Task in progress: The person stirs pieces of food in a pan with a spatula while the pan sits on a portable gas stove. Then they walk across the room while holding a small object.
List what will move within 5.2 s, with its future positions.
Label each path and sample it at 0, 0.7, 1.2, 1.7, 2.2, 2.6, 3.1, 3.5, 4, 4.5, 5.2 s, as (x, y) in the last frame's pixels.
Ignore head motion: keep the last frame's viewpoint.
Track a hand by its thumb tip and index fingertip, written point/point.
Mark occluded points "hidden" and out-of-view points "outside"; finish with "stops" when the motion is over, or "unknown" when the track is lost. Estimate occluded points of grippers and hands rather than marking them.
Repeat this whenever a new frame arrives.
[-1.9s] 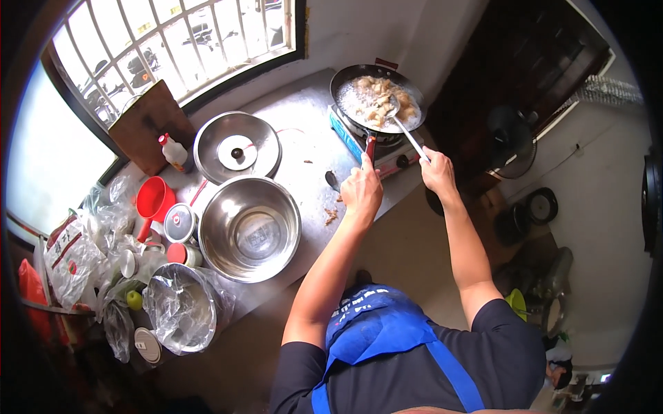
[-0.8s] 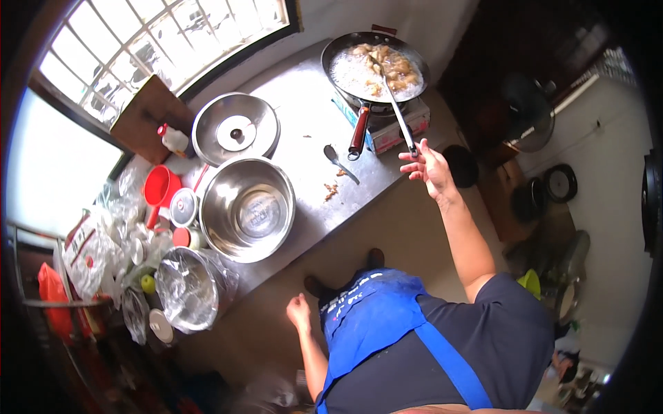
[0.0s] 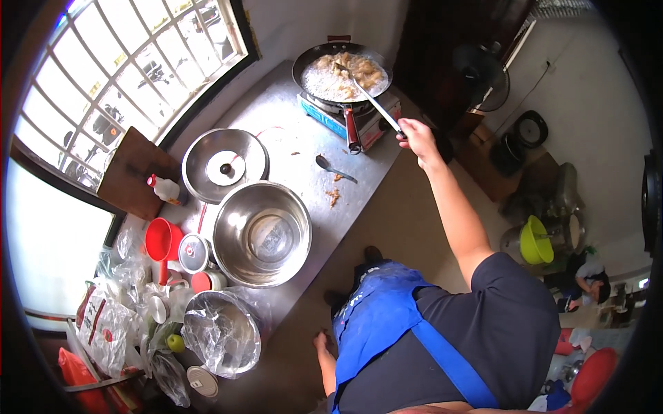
long metal spatula: (372, 100) (367, 63) (362, 74) (380, 79) (376, 84) (363, 75) (355, 58) (357, 72) (397, 68) (375, 78) (400, 73)
left hand: (322, 328)/(327, 330) (331, 328)/(336, 330) (337, 332)/(340, 334) (333, 332)/(338, 336) (333, 329)/(336, 335) (335, 336)/(340, 338) (338, 337)/(343, 339) (339, 338)/(344, 340) (337, 329)/(340, 336) (335, 304)/(333, 307) (350, 325)/(353, 329)
right hand: (399, 121)/(397, 122) (385, 75)/(384, 69) (388, 89)/(385, 87) (415, 87)/(407, 81) (400, 93)/(399, 93) (385, 85)/(381, 80) (376, 63)/(375, 59) (380, 82)/(376, 77) (434, 74)/(429, 69) (401, 86)/(398, 83) (442, 78)/(434, 71)

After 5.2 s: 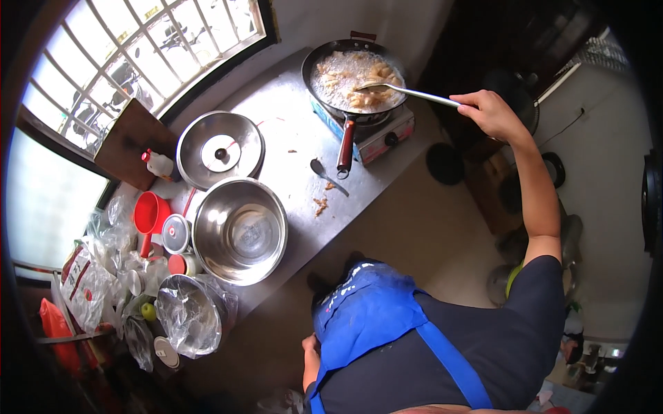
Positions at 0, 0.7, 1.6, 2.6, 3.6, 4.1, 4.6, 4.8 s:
long metal spatula: (413, 93) (388, 102) (384, 101) (381, 127) (381, 127) (387, 103) (401, 74) (407, 75)
left hand: (315, 328)/(318, 332) (307, 323)/(311, 327) (301, 328)/(305, 331) (293, 317)/(298, 320) (313, 327)/(317, 331) (320, 331)/(325, 337) (324, 255)/(324, 253) (344, 202)/(320, 183)
right hand: (462, 108)/(454, 98) (418, 119)/(418, 114) (403, 120)/(392, 122) (405, 198)/(394, 201) (404, 161)/(380, 171) (413, 121)/(402, 125) (420, 91)/(417, 94) (422, 92)/(421, 101)

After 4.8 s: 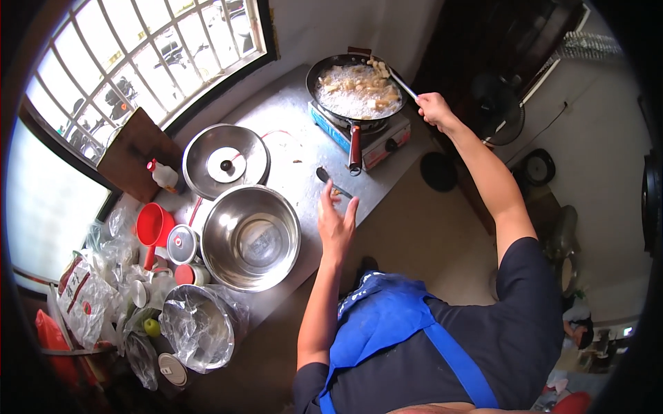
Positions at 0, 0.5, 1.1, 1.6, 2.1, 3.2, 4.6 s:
long metal spatula: (402, 84) (403, 87) (384, 93) (409, 83) (407, 100) (385, 111) (392, 122)
black wok with red handle: (356, 88) (357, 88) (358, 88) (358, 89) (358, 89) (353, 96) (359, 116)
left hand: (355, 201)/(331, 183) (362, 159)/(349, 151) (361, 158)/(349, 153) (363, 156)/(351, 157) (363, 156)/(351, 160) (369, 157)/(351, 151) (328, 216)/(320, 217)
right hand: (417, 98)/(416, 107) (421, 93)/(416, 98) (405, 108)/(404, 104) (446, 89)/(439, 82) (439, 95)/(430, 91) (406, 124)/(403, 113) (443, 174)/(446, 163)

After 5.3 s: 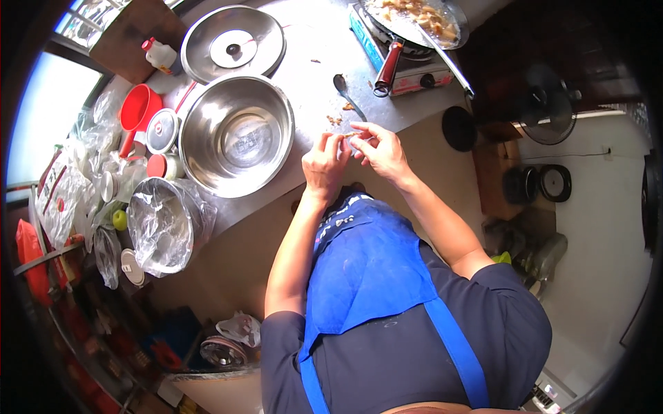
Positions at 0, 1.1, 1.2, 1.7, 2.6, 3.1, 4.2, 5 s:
long metal spatula: (444, 57) (444, 57) (444, 57) (444, 57) (444, 57) (444, 57) (468, 15) (474, 27)
black wok with red handle: (414, 19) (414, 19) (414, 19) (414, 19) (414, 19) (414, 19) (414, 19) outside
small brown piece of cooked meat: (349, 136) (392, 370) (399, 384) (386, 398) (336, 122) stops
left hand: (345, 143)/(343, 139) (359, 323)/(369, 324) (369, 403)/(363, 394) (389, 403)/(370, 399) (346, 183)/(340, 179) (343, 186)/(336, 181) (388, 98)/(362, 75) (398, 83)/(383, 75)
right hand: (353, 141)/(352, 127) (414, 327)/(397, 312) (421, 372)/(405, 368) (441, 396)/(424, 401) (341, 133)/(341, 123) (453, 123)/(452, 121) (514, 27)/(515, 37) (523, 30)/(511, 28)

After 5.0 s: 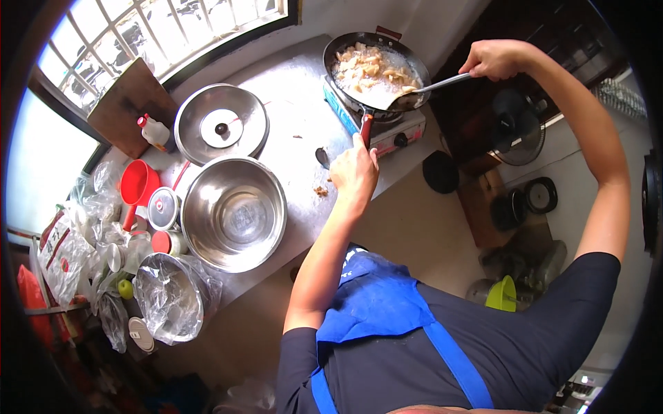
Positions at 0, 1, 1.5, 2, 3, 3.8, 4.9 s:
long metal spatula: (433, 86) (403, 100) (413, 99) (428, 89) (377, 92) (419, 80) (428, 91)
right hand: (477, 73)/(467, 73) (422, 120)/(418, 116) (440, 119)/(432, 114) (473, 91)/(463, 91) (394, 110)/(392, 111) (451, 85)/(454, 92) (455, 105)/(451, 102)

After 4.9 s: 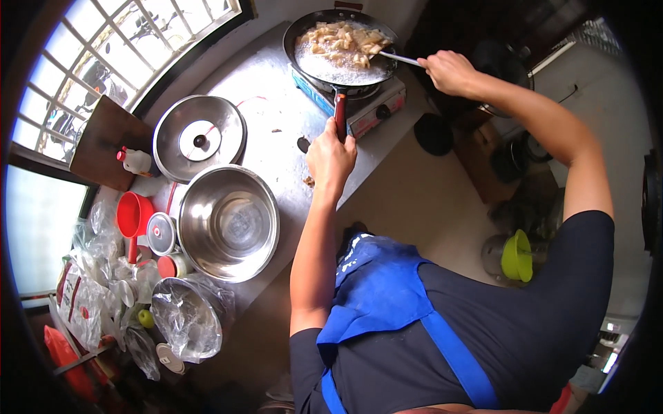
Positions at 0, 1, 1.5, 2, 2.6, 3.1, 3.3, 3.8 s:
long metal spatula: (399, 58) (394, 69) (401, 58) (426, 40) (367, 31) (377, 49) (397, 40) (407, 39)
right hand: (430, 67)/(426, 65) (421, 92)/(419, 77) (440, 68)/(433, 59) (471, 51)/(463, 40) (399, 41)/(394, 34) (415, 59)/(408, 57) (435, 51)/(427, 52) (433, 48)/(426, 53)

